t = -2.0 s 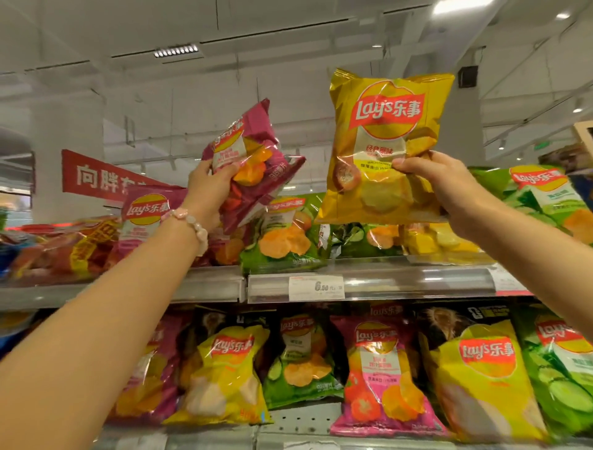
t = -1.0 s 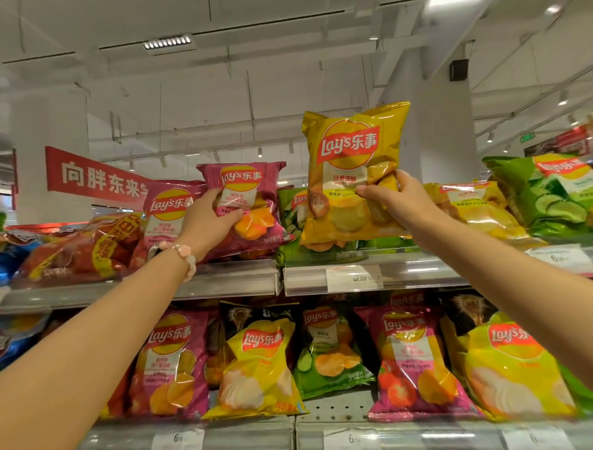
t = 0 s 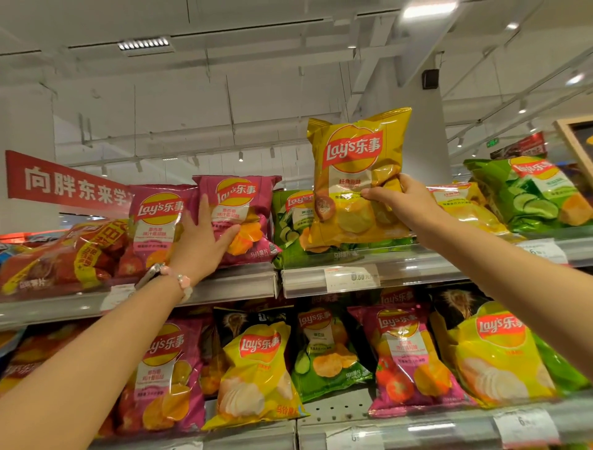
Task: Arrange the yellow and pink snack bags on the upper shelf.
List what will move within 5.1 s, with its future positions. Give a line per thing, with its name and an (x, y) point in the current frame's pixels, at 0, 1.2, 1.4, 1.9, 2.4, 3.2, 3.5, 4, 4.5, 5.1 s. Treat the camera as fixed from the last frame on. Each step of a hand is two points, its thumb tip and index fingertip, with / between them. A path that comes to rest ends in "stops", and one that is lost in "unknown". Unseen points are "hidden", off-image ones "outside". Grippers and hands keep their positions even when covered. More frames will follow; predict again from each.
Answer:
pink Lay's tomato chip bag: (237, 218) (213, 209) stops
yellow Lay's classic chip bag: (357, 180) (359, 196) (379, 195) (421, 177) (422, 190) (346, 173) (311, 178) (319, 186) (344, 192) (400, 183)
green Lay's cucumber chip bag: (532, 195) (532, 195) (532, 195) (519, 194) (517, 192) (434, 162) (379, 192) (377, 201) (370, 208) (370, 208)
yellow Lay's classic chip bag: (461, 208) (461, 208) (461, 208) (461, 208) (461, 208) (461, 208) (461, 208) (461, 208) (461, 208) (474, 209)
left hand: (239, 225)/(208, 192) (359, 193)/(330, 184) (391, 199)/(378, 191) (436, 183)/(414, 174) (443, 198)/(415, 187) (372, 173)/(336, 164) (322, 178)/(307, 164) (337, 193)/(311, 171) (349, 198)/(341, 184) (416, 188)/(399, 178)
right hand: (359, 187)/(372, 176) (371, 203)/(372, 197) (397, 201)/(393, 195) (524, 193)/(539, 151) (521, 221)/(536, 180) (444, 177)/(459, 139) (376, 210)/(390, 176) (381, 216)/(383, 198) (423, 192)/(454, 158) (459, 211)/(462, 196)

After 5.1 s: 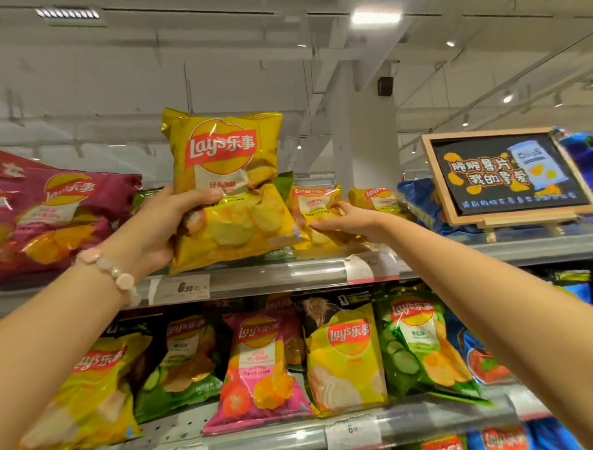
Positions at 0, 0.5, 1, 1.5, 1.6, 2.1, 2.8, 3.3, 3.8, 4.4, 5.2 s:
yellow Lay's classic chip bag: (227, 190) (331, 177) (394, 161) (380, 205) (379, 208) (380, 207) stops
yellow Lay's classic chip bag: (320, 219) (374, 229) stops
green Lay's cucumber chip bag: (424, 345) (424, 345) (424, 345) (424, 345) (424, 345) (424, 345) (403, 335) (402, 335) (415, 330) (373, 349) (361, 344)
pink Lay's tomato chip bag: (259, 371) (259, 371) (259, 371) (259, 371) (259, 371) (259, 371) (259, 371) (259, 371) (259, 371) (268, 363) (246, 345)
left hand: (225, 197)/(228, 184) (342, 181)/(326, 173) (383, 258)/(339, 199) (374, 278)/(340, 217) (374, 278)/(340, 217) (373, 279)/(338, 214) (377, 443)/(360, 350) (371, 439)/(356, 350) (372, 440)/(357, 350) (292, 375)/(235, 345) (258, 364)/(224, 346)
right hand: (310, 220)/(331, 205) (355, 186)/(366, 151) (400, 176)/(435, 130) (389, 208)/(406, 188) (386, 209)/(396, 192) (392, 201)/(410, 181) (423, 342)/(426, 305) (412, 363)/(439, 307) (435, 360)/(458, 302) (398, 394)/(415, 312) (352, 389)/(388, 309)

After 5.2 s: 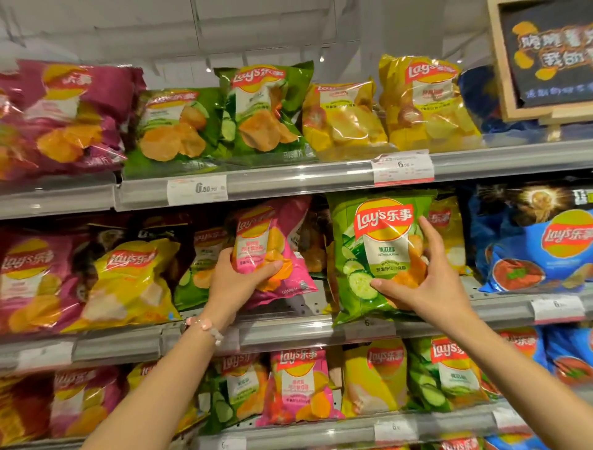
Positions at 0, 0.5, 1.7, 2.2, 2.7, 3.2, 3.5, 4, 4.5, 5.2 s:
green Lay's cucumber chip bag: (382, 252) (291, 260) (271, 263) (278, 258) stops
pink Lay's tomato chip bag: (267, 251) (203, 259) (207, 267) (220, 275) (192, 286) (196, 271) (203, 267) (176, 267) (158, 268) (145, 270)
yellow and black Lay's chip bag: (128, 278) (128, 278) (128, 278) (128, 278) (128, 278) (141, 275) (143, 264) (49, 282) (28, 295) (150, 299)
left hand: (279, 266)/(246, 250) (206, 276)/(178, 250) (213, 299)/(166, 257) (205, 301)/(178, 266) (165, 281)/(177, 274) (138, 287)/(95, 256) (122, 281)/(92, 250) outside/(4, 261) outside (72, 345)/(97, 265)
right hand: (372, 284)/(416, 213) (272, 284)/(317, 218) (236, 260)/(279, 222) (213, 284)/(227, 250) (185, 296)/(194, 265) (178, 277)/(191, 257) (185, 271)/(198, 251) (152, 268)/(168, 256) (125, 274)/(161, 257) (159, 252)/(158, 263)

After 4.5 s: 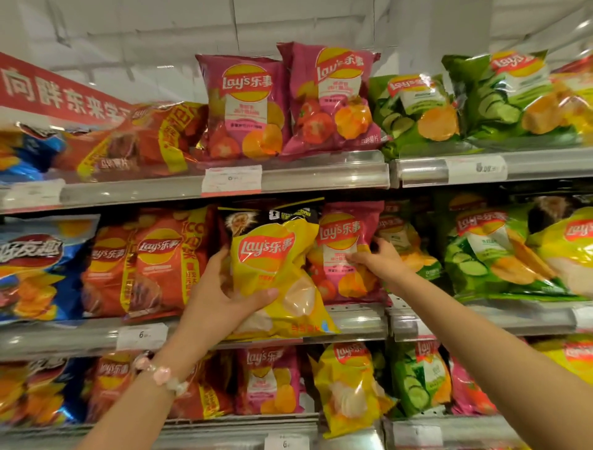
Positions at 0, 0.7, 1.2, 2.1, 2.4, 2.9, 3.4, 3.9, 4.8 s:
green Lay's cucumber chip bag: (491, 251) (491, 251) (491, 251) (491, 251) (491, 251) (491, 251) (507, 247) (484, 252) (495, 251)
pink Lay's tomato chip bag: (345, 252) (332, 252) stops
yellow and black Lay's chip bag: (273, 269) (398, 277) (544, 271) outside outside outside outside outside outside
left hand: (275, 296)/(237, 242) (401, 312)/(361, 240) (573, 314)/(497, 225) outside outside outside outside/(521, 224) (557, 285)/(511, 234) outside
right hand: (341, 255)/(357, 241) (433, 229)/(431, 240) (592, 229)/(590, 233) outside outside outside outside outside outside

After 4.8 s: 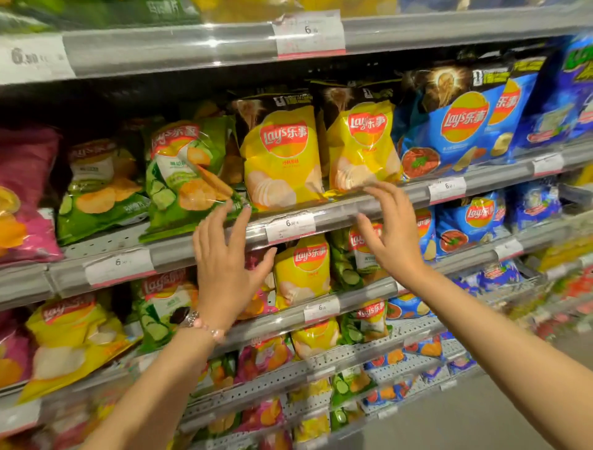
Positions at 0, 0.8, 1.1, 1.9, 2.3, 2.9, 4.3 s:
green Lay's cucumber chip bag: (357, 252) (359, 253) (359, 254) (350, 269) (327, 278) (319, 282) (237, 285)
pink Lay's tomato chip bag: (259, 292) (259, 292) (259, 292) (259, 292) (233, 290) (227, 295) (121, 354)
left hand: (274, 245)/(247, 206) (317, 332)/(309, 264) (316, 309)/(313, 256) (297, 302)/(301, 267) (256, 304)/(191, 284) (240, 307)/(211, 287) (127, 396)/(83, 367)
right hand: (360, 211)/(365, 190) (358, 266)/(380, 225) (362, 270)/(376, 225) (353, 284)/(368, 239) (328, 297)/(348, 250) (316, 302)/(339, 257) (233, 301)/(257, 263)

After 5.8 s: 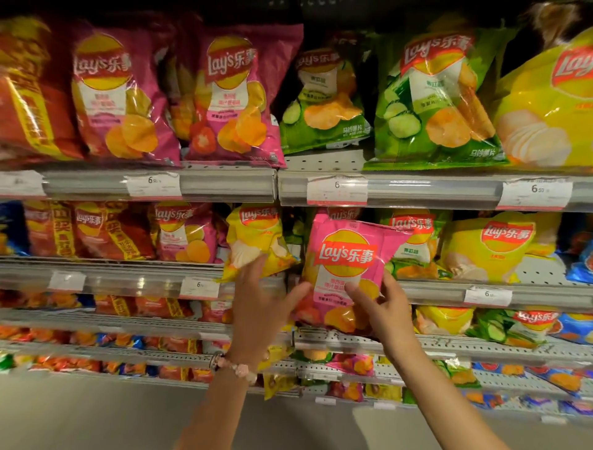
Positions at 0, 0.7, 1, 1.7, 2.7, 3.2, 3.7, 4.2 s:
pink Lay's tomato chip bag: (345, 274) (330, 277) (330, 274) (252, 237) (257, 235) stops
yellow and black Lay's chip bag: (257, 241) (258, 237) (238, 249) (152, 265) (216, 263) (315, 282) (447, 287) (567, 270)
left hand: (309, 283)/(271, 252) (259, 260)/(228, 222) (233, 279)/(205, 233) (145, 312)/(118, 263) (201, 311)/(182, 254) (303, 327)/(292, 266) (440, 348)/(416, 267) (460, 307)/(452, 239)
right hand: (347, 283)/(357, 265) (331, 288)/(345, 271) (329, 289)/(349, 268) (260, 231)/(267, 228) (266, 241)/(282, 232) (296, 297)/(346, 265) (445, 298)/(487, 271) (583, 279)/outside

